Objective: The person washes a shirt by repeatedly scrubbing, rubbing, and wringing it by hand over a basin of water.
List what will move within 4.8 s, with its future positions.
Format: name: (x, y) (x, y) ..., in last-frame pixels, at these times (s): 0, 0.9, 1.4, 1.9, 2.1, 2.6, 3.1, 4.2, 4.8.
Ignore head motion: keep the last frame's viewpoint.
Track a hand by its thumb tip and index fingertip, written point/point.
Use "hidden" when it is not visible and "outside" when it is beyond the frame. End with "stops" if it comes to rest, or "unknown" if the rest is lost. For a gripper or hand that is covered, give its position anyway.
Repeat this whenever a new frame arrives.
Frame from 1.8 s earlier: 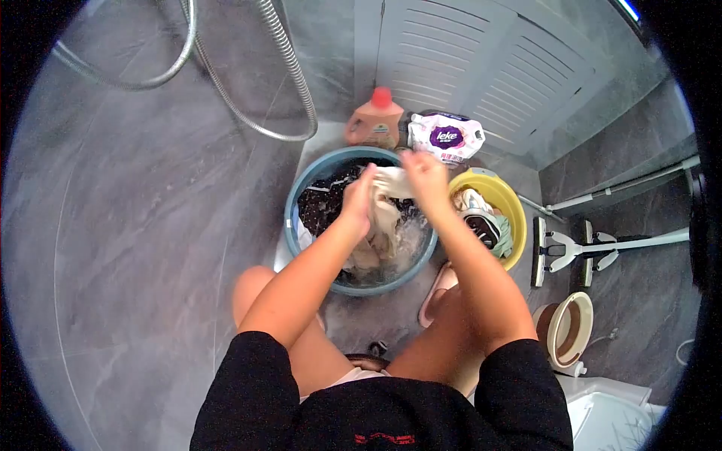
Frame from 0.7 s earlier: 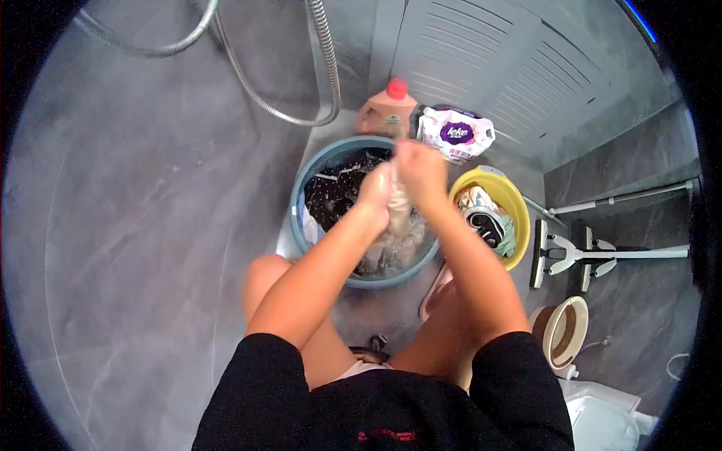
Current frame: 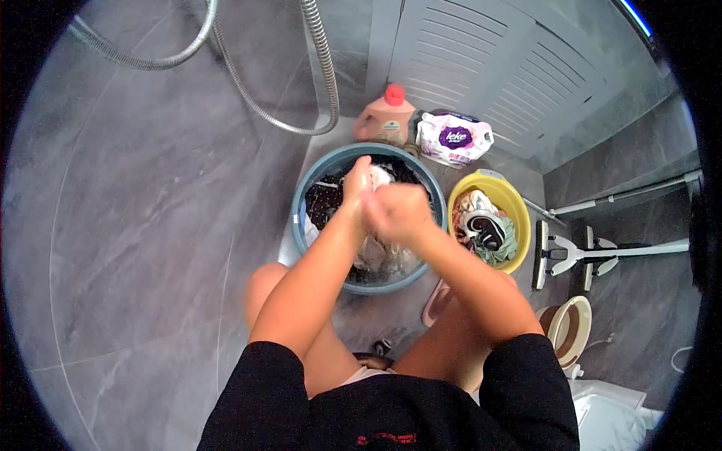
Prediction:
white printed T-shirt: (384, 250) (384, 190) (398, 252) (396, 203) (387, 201) (394, 225) (366, 190) (396, 262) (401, 237)
left hand: (374, 159)/(383, 168) (386, 166)/(389, 177) (391, 176)/(400, 185) (382, 146)/(394, 138) (377, 155)/(377, 140) (350, 213)/(346, 203) (347, 163)/(360, 171) (375, 176)/(386, 189) (392, 206)/(398, 181)
right hand: (377, 183)/(386, 193) (370, 203)/(386, 214) (395, 184)/(408, 197) (411, 172)/(406, 164) (410, 181)/(411, 183) (446, 207)/(446, 192) (382, 218)/(387, 199) (369, 196)/(380, 203) (402, 173)/(409, 167)

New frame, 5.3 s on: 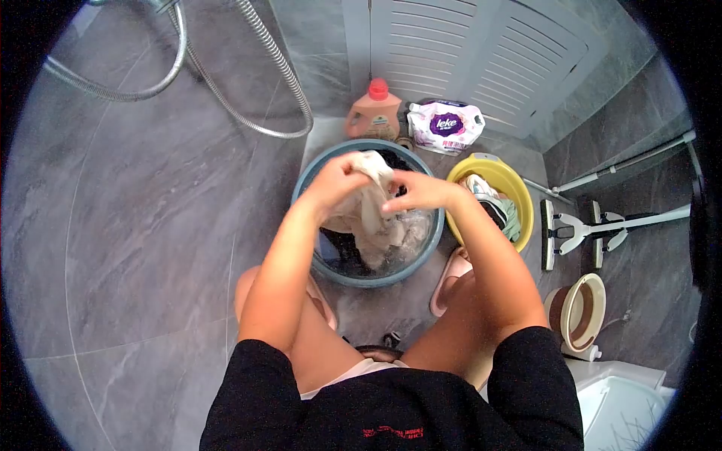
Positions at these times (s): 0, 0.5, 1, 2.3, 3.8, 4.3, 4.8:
white printed T-shirt: (372, 214) (368, 218) (358, 217) (353, 229) (372, 224) (367, 233) (367, 232)
left hand: (367, 180)/(376, 164) (325, 168)/(323, 163) (317, 151)/(328, 152) (309, 177)/(308, 175) (339, 233)/(339, 214) (343, 231)/(340, 230) (340, 236)/(337, 224)
right hand: (384, 205)/(380, 188) (404, 196)/(404, 189) (376, 202)/(378, 194) (378, 217)/(383, 211) (402, 213)/(404, 201) (387, 227)/(389, 205) (389, 221)/(395, 210)

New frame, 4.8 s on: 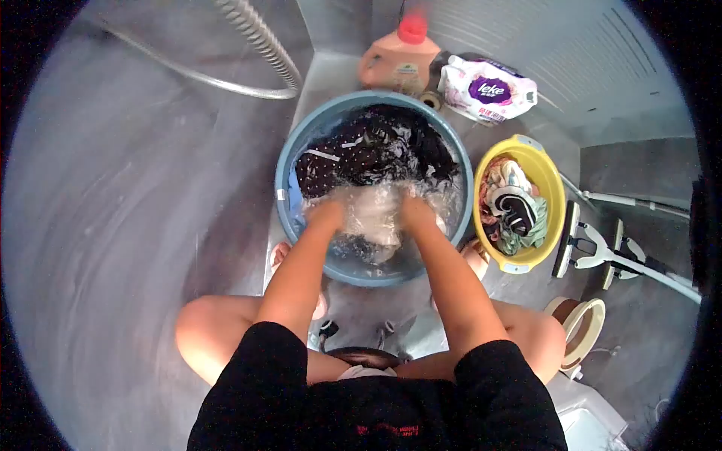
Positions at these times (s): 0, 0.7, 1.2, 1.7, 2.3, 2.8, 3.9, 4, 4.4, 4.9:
white printed T-shirt: (372, 214) (403, 271) (418, 274) (382, 200) (380, 186) (388, 196) (395, 300) (394, 285) (379, 213) (376, 189)
left hand: (338, 216)/(336, 198) (220, 200)/(234, 96) (225, 222)/(249, 99) (345, 205)/(350, 171) (359, 173)/(357, 162) (319, 162)/(336, 137) (298, 281)/(265, 209) (305, 266)/(294, 220) (315, 161)/(314, 150) (340, 217)/(336, 215)
right hand: (403, 206)/(412, 190) (572, 195)/(594, 118) (577, 205)/(606, 137) (418, 210)/(419, 188) (396, 196)/(402, 179) (452, 180)/(455, 150) (544, 233)/(535, 201) (516, 221)/(507, 199) (439, 161)/(446, 145) (423, 224)/(425, 221)

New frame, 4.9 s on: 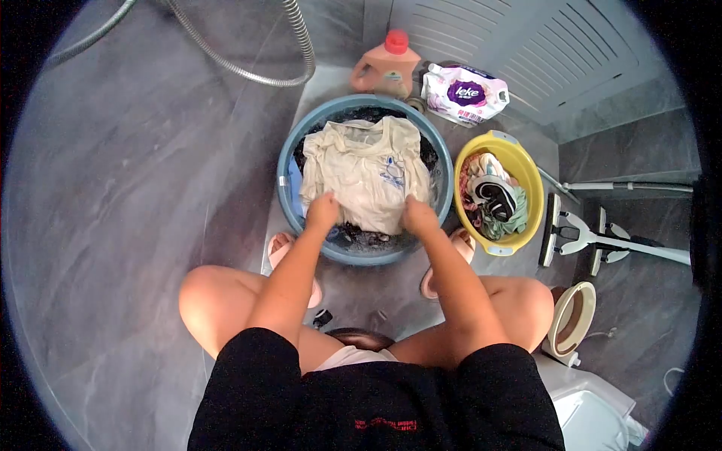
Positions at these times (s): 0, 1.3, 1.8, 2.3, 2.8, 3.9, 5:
white printed T-shirt: (367, 175) (363, 165) (383, 161) (400, 153) (343, 159) (343, 167) (329, 151)
left hand: (334, 200)/(331, 199) (319, 198)/(320, 189) (328, 150)/(326, 156) (306, 127)/(320, 127) (361, 122)/(381, 127) (298, 103)/(296, 95) (306, 102)/(329, 107)
right hand: (409, 205)/(411, 204) (395, 202)/(396, 198) (436, 147)/(437, 142) (501, 142)/(498, 133) (349, 174)/(341, 139) (405, 177)/(398, 167) (352, 179)/(361, 172)

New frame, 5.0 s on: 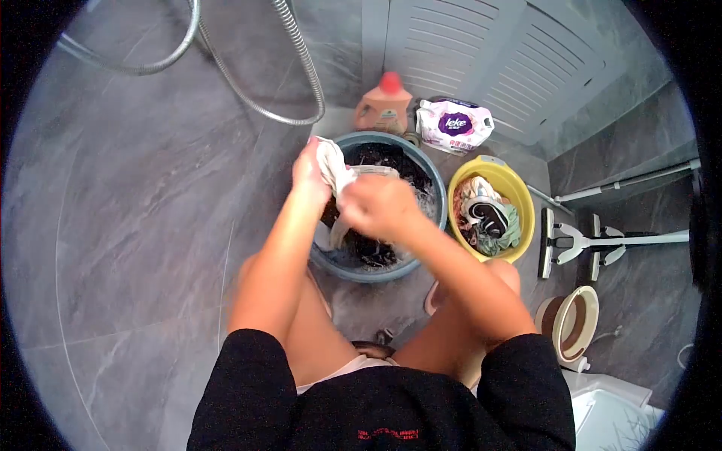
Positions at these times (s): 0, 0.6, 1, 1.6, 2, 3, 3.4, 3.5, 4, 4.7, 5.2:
white printed T-shirt: (337, 175) (391, 206) (386, 211) (390, 209) (399, 208) (382, 204) (380, 190) (356, 202) (363, 178) (400, 218) (374, 217)
left hand: (318, 138)/(336, 142) (379, 169)/(394, 170) (373, 165)/(387, 172) (384, 165)/(397, 169) (386, 164)/(400, 170) (371, 182)/(369, 160) (333, 152)/(348, 149) (324, 149)/(341, 148) (354, 154)/(366, 164) (384, 172)/(397, 177) (388, 189)/(377, 166)
right hand: (355, 192)/(361, 188) (381, 144)/(389, 156) (378, 157)/(383, 168) (392, 144)/(398, 158) (392, 149)/(400, 161) (400, 177)/(397, 178) (416, 153)/(406, 146) (376, 189)/(379, 184) (341, 195)/(359, 199) (387, 151)/(395, 166) (379, 141)/(377, 158)

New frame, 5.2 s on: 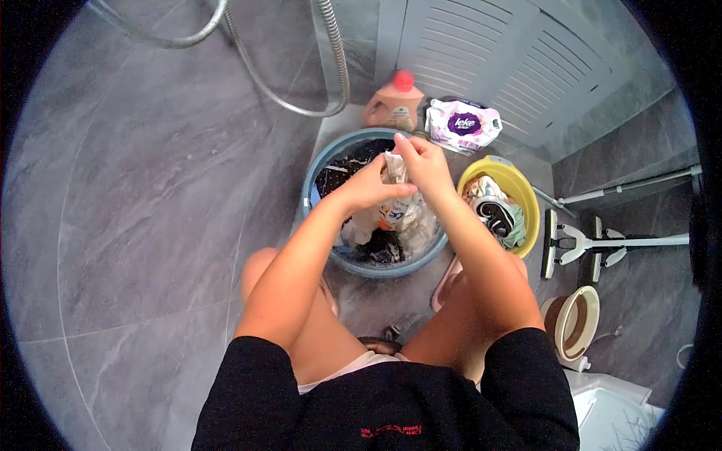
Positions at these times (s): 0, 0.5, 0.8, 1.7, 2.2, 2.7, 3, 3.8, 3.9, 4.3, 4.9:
white printed T-shirt: (395, 209) (380, 184) (378, 184) (381, 180) (375, 193) (406, 249) (371, 178) (380, 196) (389, 187) (388, 193) (415, 214)
left hand: (411, 181)/(397, 159) (340, 137)/(353, 135) (327, 132)/(349, 133) (330, 138)/(344, 131) (373, 155)/(382, 160) (369, 157)/(382, 167) (369, 157)/(382, 165) (372, 149)/(379, 165) (375, 155)/(385, 169) (378, 155)/(386, 170) (407, 174)/(419, 178)
right hand: (402, 134)/(399, 151) (412, 156)/(415, 155) (417, 185)/(418, 157) (430, 188)/(425, 178) (385, 172)/(392, 173) (370, 164)/(377, 180) (358, 180)/(368, 190) (351, 222)/(367, 225) (370, 203)/(380, 212) (366, 211)/(381, 216) (411, 150)/(416, 163)

